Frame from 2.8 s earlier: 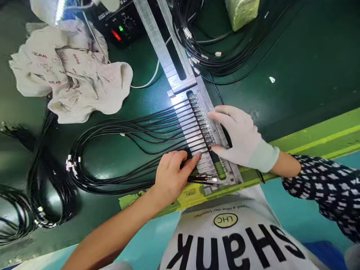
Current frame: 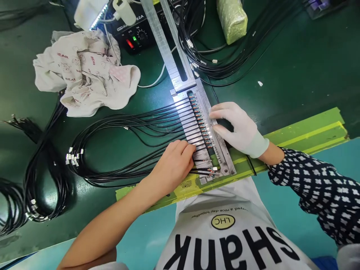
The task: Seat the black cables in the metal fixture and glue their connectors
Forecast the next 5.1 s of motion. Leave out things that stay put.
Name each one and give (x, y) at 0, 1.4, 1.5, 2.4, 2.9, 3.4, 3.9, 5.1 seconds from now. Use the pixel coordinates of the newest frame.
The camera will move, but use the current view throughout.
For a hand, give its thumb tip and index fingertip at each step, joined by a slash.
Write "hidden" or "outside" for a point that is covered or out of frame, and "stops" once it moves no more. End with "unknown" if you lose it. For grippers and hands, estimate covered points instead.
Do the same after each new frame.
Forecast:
left hand: (190, 156)/(194, 155) (199, 156)/(204, 151) (199, 155)/(204, 150) (198, 154)/(203, 145) (190, 156)/(193, 149) (186, 156)/(197, 149) (190, 156)/(197, 149) (189, 163)/(201, 154)
right hand: (216, 125)/(210, 119) (208, 148)/(209, 149) (208, 148)/(210, 149) (209, 144)/(210, 150) (210, 143)/(212, 147) (215, 118)/(209, 123) (215, 118)/(209, 123) (218, 121)/(213, 126)

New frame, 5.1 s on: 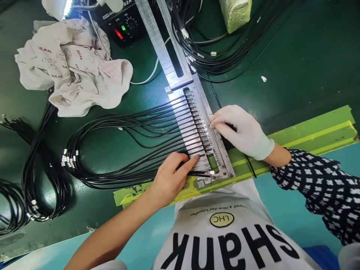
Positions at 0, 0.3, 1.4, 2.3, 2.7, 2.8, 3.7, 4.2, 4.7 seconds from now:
black cable with connector: hidden hidden (191, 168) (193, 159) (195, 158) (196, 157) hidden hidden hidden
left hand: (186, 167)/(199, 157) (186, 165)/(200, 156) (184, 171)/(188, 168) (186, 160)/(192, 154) (182, 162)/(194, 153) (181, 165)/(194, 155) (185, 167)/(199, 157) (185, 172)/(196, 161) (180, 175)/(195, 164)
right hand: (217, 123)/(211, 128) (217, 123)/(211, 128) (205, 118)/(201, 108) (209, 111)/(205, 104) stops

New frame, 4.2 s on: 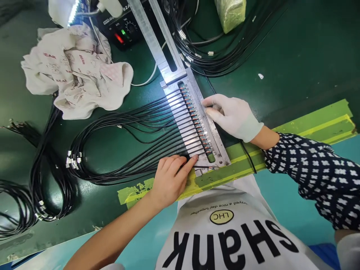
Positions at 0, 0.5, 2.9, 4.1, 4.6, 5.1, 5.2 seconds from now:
tape-wrapped pen holder: (231, 13) (231, 13) outside (265, 131) outside outside outside
coiled bundle of black cables: (210, 59) (210, 59) outside (198, 30) stops
left hand: (186, 168)/(196, 158) (181, 171)/(195, 160) outside (236, 214)/(251, 143) outside (154, 81)/(155, 80) (159, 86)/(157, 82)

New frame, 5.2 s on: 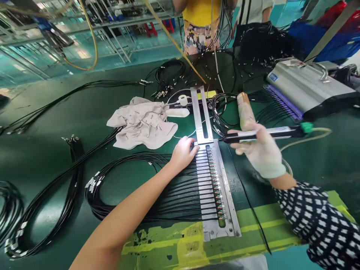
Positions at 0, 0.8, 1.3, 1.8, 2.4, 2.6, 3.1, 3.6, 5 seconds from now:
glue dispenser pen: (267, 134) (240, 152) (239, 151) (240, 151) stops
right hand: (265, 126)/(250, 124) (220, 156)/(218, 145) (219, 155)/(218, 144) (220, 154)/(218, 145) (220, 154)/(219, 145) (220, 154)/(220, 145) stops

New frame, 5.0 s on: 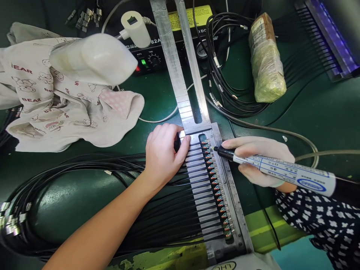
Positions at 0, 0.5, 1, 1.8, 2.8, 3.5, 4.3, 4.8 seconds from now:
glue dispenser pen: (294, 175) (293, 173) (296, 178) (296, 187) (317, 156) (324, 203) (280, 229) (282, 229)
black cable with connector: hidden hidden hidden hidden (190, 154) (179, 160) (185, 177) (180, 178)
left hand: (187, 137)/(183, 135) (187, 137)/(183, 136) (187, 137)/(183, 135) (187, 138)/(183, 135) (186, 156)/(182, 159) (172, 170)/(177, 170) (193, 184)/(200, 186) (195, 182)/(206, 177)
right hand: (235, 168)/(235, 156) (234, 167)/(235, 156) (235, 170)/(235, 157) (234, 178)/(235, 164) (273, 156)/(267, 143) (264, 183)/(272, 162) (222, 189)/(231, 192) (223, 186)/(232, 186)

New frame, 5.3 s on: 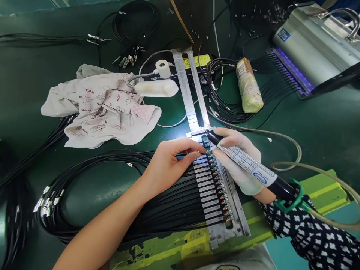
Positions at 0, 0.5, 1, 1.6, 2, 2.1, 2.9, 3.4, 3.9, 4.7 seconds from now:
glue dispenser pen: (251, 166) (251, 165) (296, 156) (269, 162) (267, 159) (266, 158) (267, 157) (266, 155) (268, 160) (271, 161)
black cable with connector: (188, 154) (190, 154) (169, 126) (177, 134) stops
left hand: (201, 153)/(206, 154) (199, 153)/(208, 155) (174, 129)/(172, 124) (195, 156)/(191, 160) stops
right hand: (217, 152)/(222, 146) (218, 152)/(223, 146) (255, 147)/(258, 134) (232, 162)/(232, 151) (230, 161)/(230, 149) (230, 161)/(230, 149) (230, 161)/(230, 148) (229, 160)/(230, 146) (232, 166)/(231, 151) (233, 166)/(232, 153)

